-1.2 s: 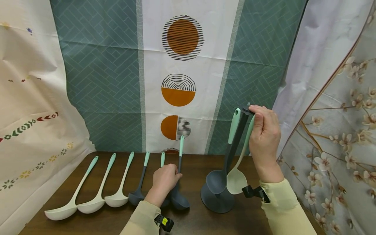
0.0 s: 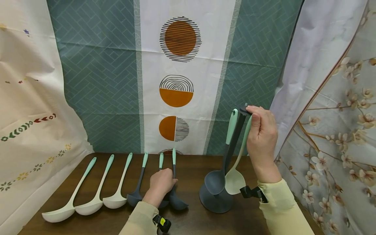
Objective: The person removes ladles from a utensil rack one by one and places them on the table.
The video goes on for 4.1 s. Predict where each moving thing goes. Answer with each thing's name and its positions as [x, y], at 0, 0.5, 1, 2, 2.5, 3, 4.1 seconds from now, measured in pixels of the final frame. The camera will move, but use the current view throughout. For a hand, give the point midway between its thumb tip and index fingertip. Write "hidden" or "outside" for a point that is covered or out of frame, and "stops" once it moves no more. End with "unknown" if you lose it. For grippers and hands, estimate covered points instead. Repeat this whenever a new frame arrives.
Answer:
left hand: [173, 183] [172, 185] [171, 186] [181, 166] [192, 157] [203, 154] [220, 159]

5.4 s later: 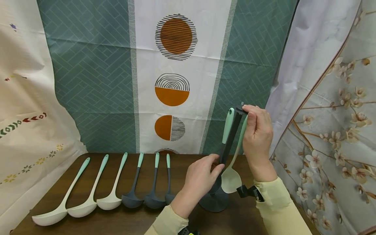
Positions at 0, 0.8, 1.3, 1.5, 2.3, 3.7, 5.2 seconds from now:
dark gray ladle with mint handle: [222, 153] [223, 153] [222, 154] [222, 154] [219, 153] [212, 149] [196, 154]
left hand: [220, 163] [220, 166] [220, 167] [219, 166] [216, 164] [212, 161] [195, 166]

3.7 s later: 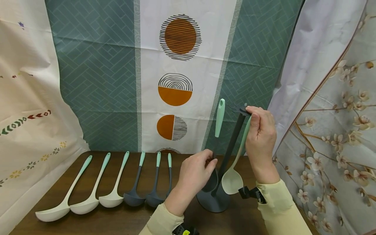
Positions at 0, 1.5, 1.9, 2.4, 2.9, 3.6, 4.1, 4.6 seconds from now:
dark gray ladle with mint handle: [214, 149] [206, 154] [202, 161] [199, 166] [199, 169] [195, 173] [195, 173] [192, 175]
left hand: [213, 161] [197, 165] [193, 171] [191, 175] [189, 178] [186, 182] stops

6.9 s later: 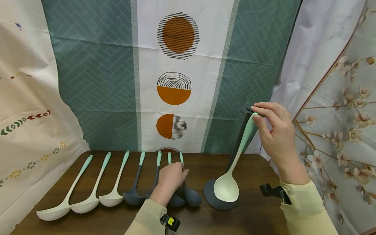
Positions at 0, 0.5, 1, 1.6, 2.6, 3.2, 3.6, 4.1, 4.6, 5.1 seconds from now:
dark gray utensil rack: [232, 157] [233, 156] [236, 156] [236, 156] [242, 156] stops
left hand: [184, 175] [194, 168] [205, 161] [224, 163] [236, 165] [238, 167] [237, 169] stops
right hand: [252, 112] [258, 108] stops

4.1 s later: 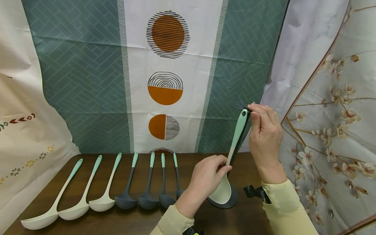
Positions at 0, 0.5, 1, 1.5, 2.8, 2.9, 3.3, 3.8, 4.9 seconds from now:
cream ladle with mint handle: [230, 155] [230, 155] [229, 155] [228, 155] [213, 153] [212, 154] [209, 154] [205, 157] [201, 163]
left hand: [229, 169] [229, 168] [228, 169] [227, 168] [213, 166] [212, 166] [209, 166] [205, 167] [201, 169]

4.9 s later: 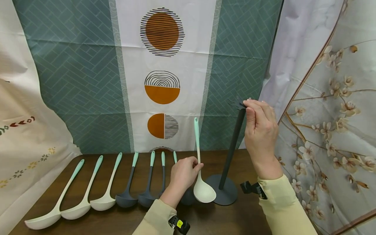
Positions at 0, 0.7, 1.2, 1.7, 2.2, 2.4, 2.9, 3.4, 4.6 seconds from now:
cream ladle with mint handle: [199, 161] [197, 164] [197, 166] [195, 169] [194, 172] [193, 172] [194, 174] [194, 175] hidden
left hand: [200, 167] [198, 171] [197, 173] [195, 176] [194, 179] stops

